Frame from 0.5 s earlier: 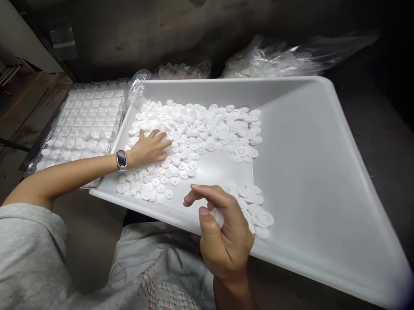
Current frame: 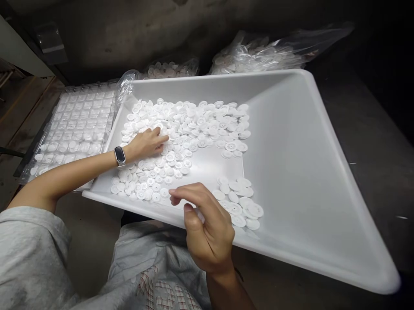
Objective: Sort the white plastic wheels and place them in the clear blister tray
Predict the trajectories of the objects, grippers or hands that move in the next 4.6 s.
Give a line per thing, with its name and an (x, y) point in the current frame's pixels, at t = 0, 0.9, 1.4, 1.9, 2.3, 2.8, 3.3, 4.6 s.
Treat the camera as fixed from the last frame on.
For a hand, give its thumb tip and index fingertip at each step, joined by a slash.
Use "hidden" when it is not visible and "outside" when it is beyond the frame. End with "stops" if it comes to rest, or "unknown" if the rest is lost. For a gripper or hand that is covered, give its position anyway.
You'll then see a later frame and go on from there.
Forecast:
handful of white plastic wheels: (157, 140) (137, 180) (136, 174) (140, 174) (142, 176) (146, 171) (146, 171) (146, 176)
small bunch of white plastic wheels: (200, 216) (155, 185) hidden hidden hidden hidden (167, 152) hidden
left hand: (164, 150)/(164, 140) (134, 162)/(136, 169) (135, 158)/(138, 160) (137, 160)/(143, 152) (138, 155)/(147, 150) (138, 157)/(150, 148) stops
right hand: (186, 205)/(169, 195) (139, 185)/(131, 169) (145, 176)/(136, 170) (136, 162)/(135, 158) (149, 163)/(137, 153) (151, 163)/(143, 154) (149, 151)/(148, 157) (146, 151)/(140, 141)

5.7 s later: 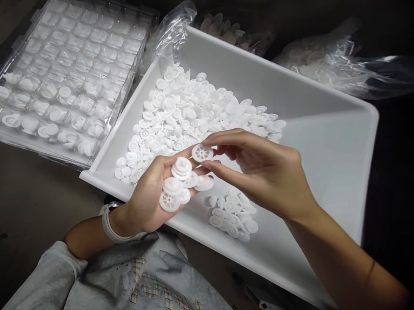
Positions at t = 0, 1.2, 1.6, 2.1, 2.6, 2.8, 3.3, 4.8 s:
handful of white plastic wheels: (182, 178) (187, 175) (186, 174) (186, 172) (183, 171) (184, 172) (179, 186) (186, 178)
left hand: (182, 153)/(216, 136) (180, 151)/(195, 142) (179, 150)/(197, 139) (178, 149)/(201, 132) (174, 149)/(194, 134) (175, 147)/(194, 134) (186, 173)/(205, 136) (172, 149)/(197, 136)
right hand: (203, 164)/(203, 146) (214, 160)/(219, 165) (219, 180)/(214, 178) (223, 189)/(208, 200) (230, 193)/(212, 192) (256, 189)/(237, 183) (196, 176)/(187, 165) (202, 190)/(194, 173)

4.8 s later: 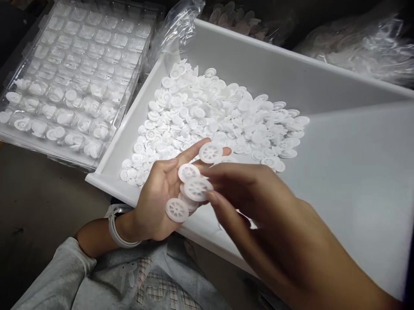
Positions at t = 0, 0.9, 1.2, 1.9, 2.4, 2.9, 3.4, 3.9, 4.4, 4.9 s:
handful of white plastic wheels: (193, 183) (187, 178) (187, 178) (189, 175) (190, 175) (190, 174) (192, 174) (194, 178) (193, 175) (188, 172)
white plastic wheel: hidden hidden hidden hidden hidden hidden (217, 175) (209, 177) (205, 176) (201, 172)
left hand: (178, 153)/(205, 138) (173, 150)/(204, 136) (173, 150)/(204, 136) (168, 149)/(198, 135) (169, 150)/(200, 136) (169, 149)/(200, 135) (175, 152)/(202, 136) (180, 153)/(205, 139) (179, 151)/(206, 137) (175, 151)/(199, 134)
right hand: (211, 198)/(202, 180) (186, 197)/(181, 185) (191, 195)/(184, 181) (199, 215)/(183, 205) (202, 223)/(182, 214) (199, 204)/(194, 195) (217, 180)/(220, 182) (218, 170)/(226, 178) (196, 202)/(198, 196) (205, 197)/(206, 196)

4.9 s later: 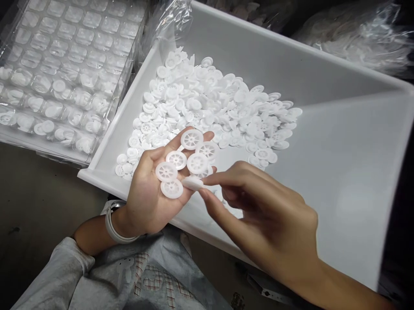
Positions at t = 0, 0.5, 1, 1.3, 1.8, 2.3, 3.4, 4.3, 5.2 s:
handful of white plastic wheels: (184, 164) (183, 162) (183, 162) (182, 161) (184, 164) (185, 165) (190, 169) (190, 174) (187, 178)
white plastic wheel: (197, 164) (194, 160) (192, 158) (191, 156) (194, 160) (197, 162) hidden hidden hidden
left hand: (170, 143)/(195, 125) (166, 141)/(191, 123) (168, 143)/(191, 125) (166, 142)/(188, 124) (168, 143)/(192, 122) (170, 143)/(195, 125) (175, 144)/(202, 128) (182, 150)/(200, 132) (183, 152)/(219, 135)
right hand: (201, 189)/(202, 188) (198, 179)/(206, 192) (199, 177)/(211, 196) (207, 181)/(217, 195) (206, 192)/(192, 194) (211, 179)/(207, 170) unknown

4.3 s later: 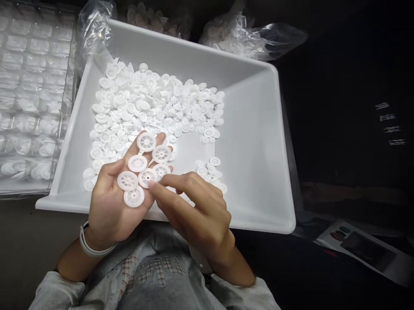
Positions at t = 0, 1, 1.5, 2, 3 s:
handful of white plastic wheels: (144, 169) (138, 173) (139, 166) (187, 179) (185, 184)
left hand: (128, 151)/(145, 131) (127, 153)/(151, 132) (121, 152)/(142, 126) (178, 195)/(145, 131) (166, 175)/(151, 137)
right hand: (160, 190)/(151, 189) (147, 180)/(140, 179) (213, 166)/(216, 124) (220, 152)/(207, 125) (231, 161)/(201, 143)

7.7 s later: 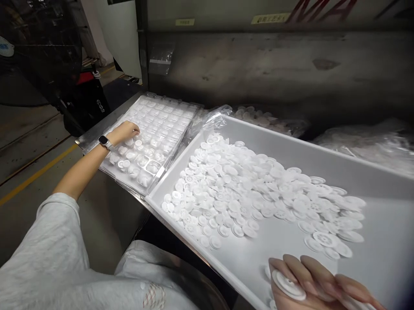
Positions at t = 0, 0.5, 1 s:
handful of white plastic wheels: hidden (337, 291) (236, 231)
left hand: (143, 132)/(143, 128) (204, 204)/(218, 183) (223, 211)/(228, 196)

